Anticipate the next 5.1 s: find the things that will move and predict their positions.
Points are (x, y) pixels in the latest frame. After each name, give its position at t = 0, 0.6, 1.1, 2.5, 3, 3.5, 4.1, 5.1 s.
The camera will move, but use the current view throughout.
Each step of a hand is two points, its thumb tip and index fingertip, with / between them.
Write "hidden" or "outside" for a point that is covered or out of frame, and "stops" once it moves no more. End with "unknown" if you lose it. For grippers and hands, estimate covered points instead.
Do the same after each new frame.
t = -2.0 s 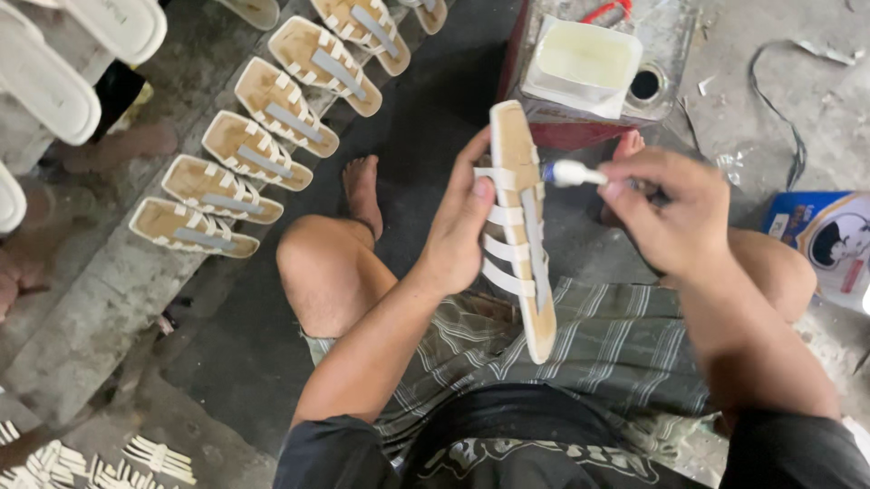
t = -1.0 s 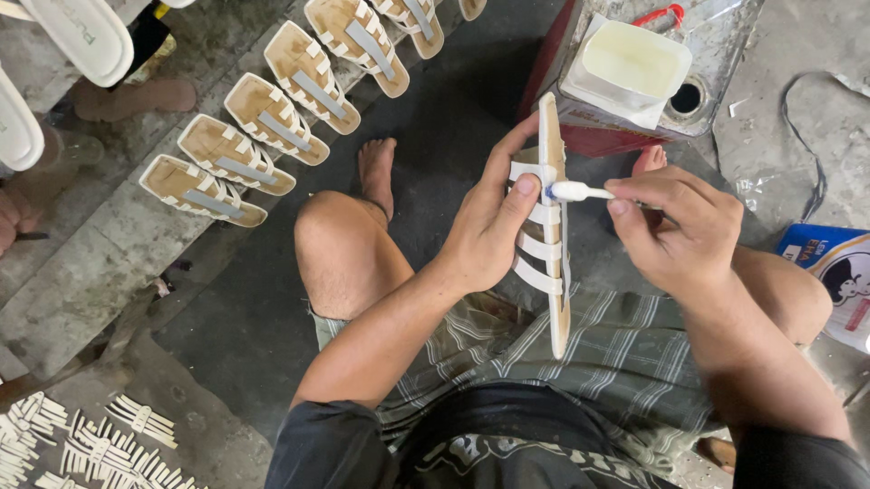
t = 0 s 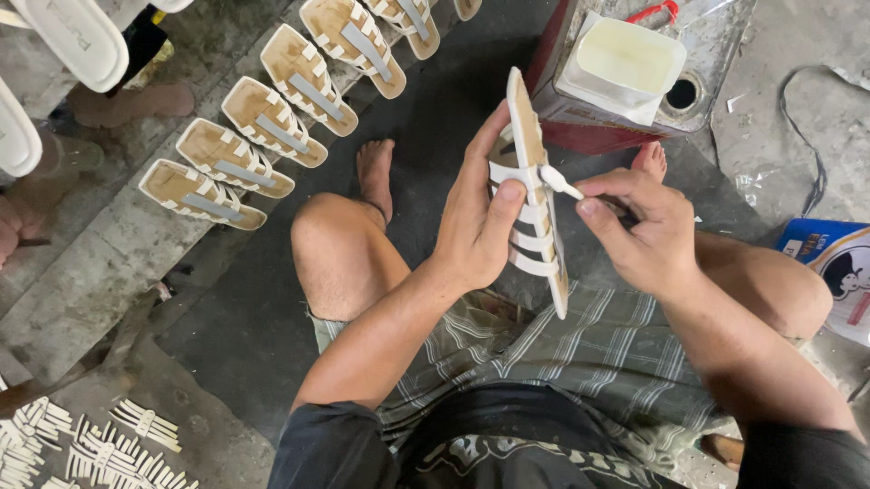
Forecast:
white strappy sandal with tan underside: (536, 197) (555, 240) (556, 234) (547, 220) (529, 217) (534, 227) (524, 191) (547, 207)
white and blue toothbrush: (579, 196) (605, 206) (609, 195) (601, 216) (587, 237) (664, 85) (670, 117) (608, 198)
left hand: (512, 185)/(497, 115) (527, 194)/(533, 124) (526, 187)/(526, 119) (520, 200)/(504, 122) (480, 175)/(483, 112) (473, 152)/(552, 161) (502, 185)/(476, 105) (535, 206)/(502, 119)
right hand: (585, 203)/(587, 188) (614, 210)/(618, 198) (619, 194)/(627, 186) (612, 216)/(617, 205) (597, 241)/(598, 230) (681, 99)/(678, 91) (686, 125)/(684, 118) (613, 201)/(619, 192)

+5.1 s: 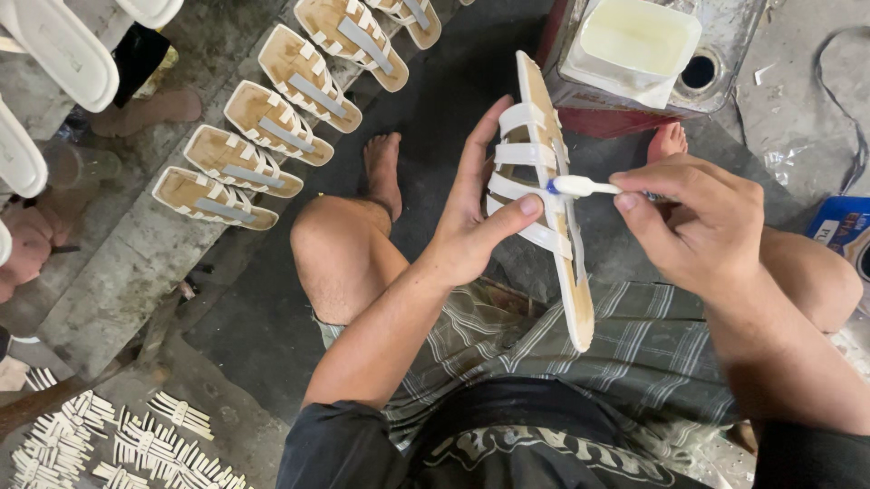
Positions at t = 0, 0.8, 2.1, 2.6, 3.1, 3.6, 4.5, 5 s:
white strappy sandal with tan underside: (549, 201) (544, 193) (519, 174) (514, 173) (515, 147) (551, 122) (551, 150) (546, 142)
white and blue toothbrush: (614, 189) (617, 206) (618, 222) (612, 225) (620, 292) (689, 81) (628, 200) (597, 214)
left hand: (535, 201)/(500, 110) (536, 233)/(488, 102) (526, 216)/(459, 96) (504, 198)/(451, 91) (488, 160)/(442, 100) (540, 164)/(507, 95) (545, 188)/(533, 186) (541, 184)/(534, 183)
right hand: (620, 192)/(626, 182) (624, 206)/(633, 195) (627, 218)/(632, 208) (618, 224)/(624, 211) (592, 241)/(630, 220) (674, 98)/(689, 83) (641, 203)/(633, 196) (602, 218)/(605, 205)

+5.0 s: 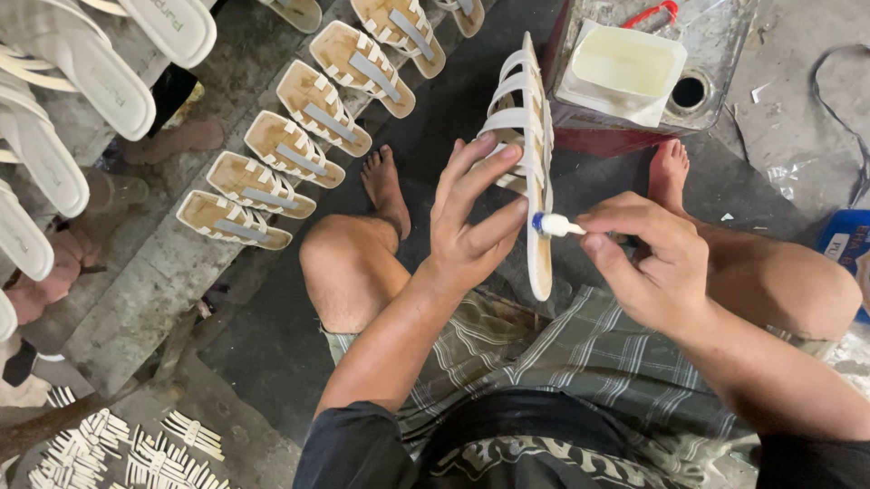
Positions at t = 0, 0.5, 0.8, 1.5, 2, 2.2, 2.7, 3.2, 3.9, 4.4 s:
white strappy sandal with tan underside: (533, 166) (523, 161) (540, 178) (559, 252) (543, 249) (538, 243) (538, 239) (532, 233) (531, 230) (533, 219)
white and blue toothbrush: (585, 232) (583, 243) (592, 236) (621, 187) (606, 204) (603, 209) (619, 205) (594, 214) (599, 207) (602, 223)
left hand: (530, 204)/(522, 204) (526, 190)/(516, 171) (540, 213)/(520, 162) (545, 270)/(558, 190) (533, 256)/(544, 168) (530, 248)/(533, 164) (521, 230)/(535, 223) (517, 225)/(527, 225) (515, 220)/(531, 216) (519, 224)/(531, 217)
right hand: (589, 237)/(591, 223) (588, 246)/(591, 235) (598, 235)/(602, 225) (623, 188)/(634, 176) (618, 204)/(626, 198) (609, 203)/(617, 198) (624, 200)/(632, 191) (601, 207)/(606, 202) (606, 200)/(609, 194) (612, 218)/(615, 212)

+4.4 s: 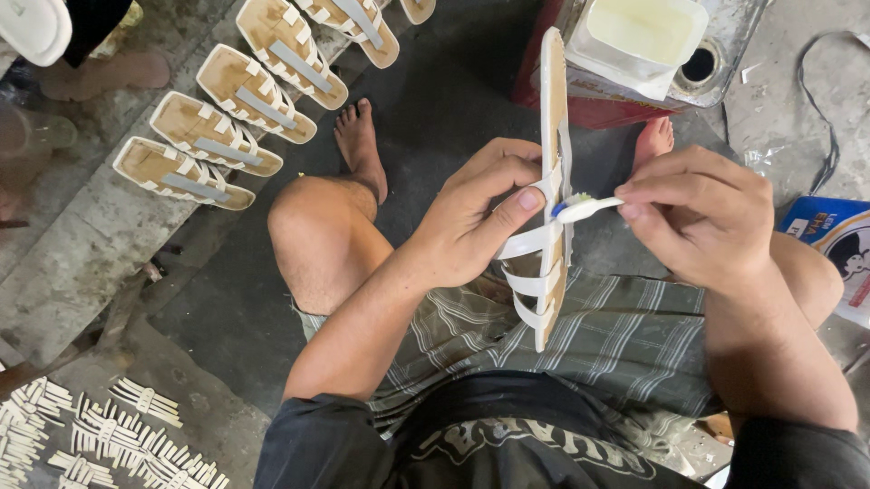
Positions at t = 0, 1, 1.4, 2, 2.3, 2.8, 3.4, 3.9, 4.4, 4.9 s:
white strappy sandal with tan underside: (551, 193) (528, 196) (516, 170) (534, 173) (536, 169) (536, 168) (531, 158) stops
white and blue toothbrush: (618, 201) (689, 56) (684, 104) (605, 202) (604, 196) (616, 203) (606, 228) (607, 238) (605, 240) (626, 232)
left hand: (536, 197)/(547, 191) (499, 183)/(513, 161) (513, 205)/(506, 200) (530, 220)/(526, 206) (531, 221)/(527, 208) (529, 216)/(526, 205) (525, 205)/(520, 201) (516, 195)/(511, 194) stops
right hand: (628, 197)/(635, 190) (679, 55)/(672, 47) (690, 115)/(693, 100) (614, 197)/(622, 189) (610, 193)/(617, 186) (623, 199)/(630, 189) (608, 225)/(617, 216) (611, 231)/(617, 221) (615, 235)/(617, 224) (627, 226)/(631, 214)

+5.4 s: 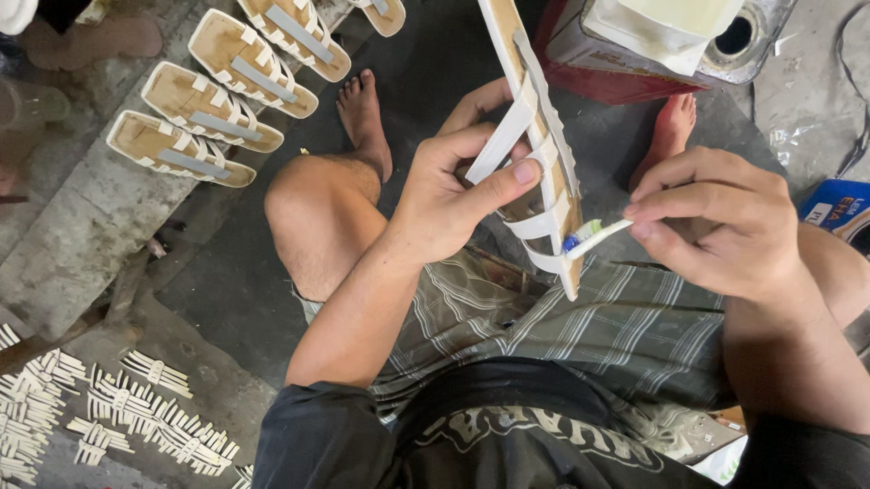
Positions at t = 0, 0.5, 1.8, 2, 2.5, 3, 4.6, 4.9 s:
white strappy sandal with tan underside: (536, 130) (534, 130) (552, 140) (570, 110) (586, 128) (200, 196) (193, 157) (193, 157)
white and blue toothbrush: (628, 223) (625, 221) (673, 85) (745, 38) (724, 25) (662, 73) (595, 169) (580, 176)
left hand: (531, 173)/(526, 169) (527, 168)/(521, 168) (593, 189)/(560, 101) (585, 236)/(557, 193) (536, 189)/(589, 58) (238, 194)/(139, 213) outside outside
right hand: (635, 218)/(639, 208) (633, 222)/(638, 208) (675, 78)/(637, 56) (681, 74)/(687, 33) (623, 111)/(657, 80) (631, 74)/(653, 69) (574, 149)/(570, 143) (543, 171)/(552, 172)

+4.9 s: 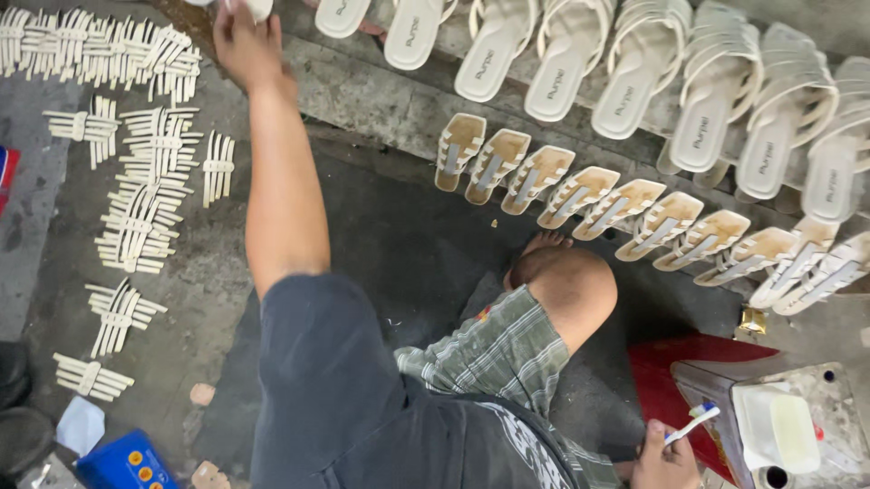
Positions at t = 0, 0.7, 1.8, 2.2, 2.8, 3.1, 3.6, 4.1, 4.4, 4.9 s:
white and blue toothbrush: (676, 435) outside (821, 487) (739, 474) (764, 483) outside outside outside outside outside
white strappy sandal with tan underside: (247, 5) (731, 420) (715, 392) (773, 423) (771, 429) (777, 435) (790, 468) (800, 475) (808, 475) (815, 488)
left hand: outside (679, 387)/(693, 379) (702, 432)/(716, 358) (720, 461)/(763, 427) (719, 474)/(770, 448) (722, 477)/(772, 451) outside/(801, 469) outside/(816, 455) outside/(820, 446) (815, 486)/(831, 457)
right hand: (658, 406)/(656, 411) (656, 460)/(702, 486) outside/(826, 481) outside/(744, 480) outside outside outside outside outside outside

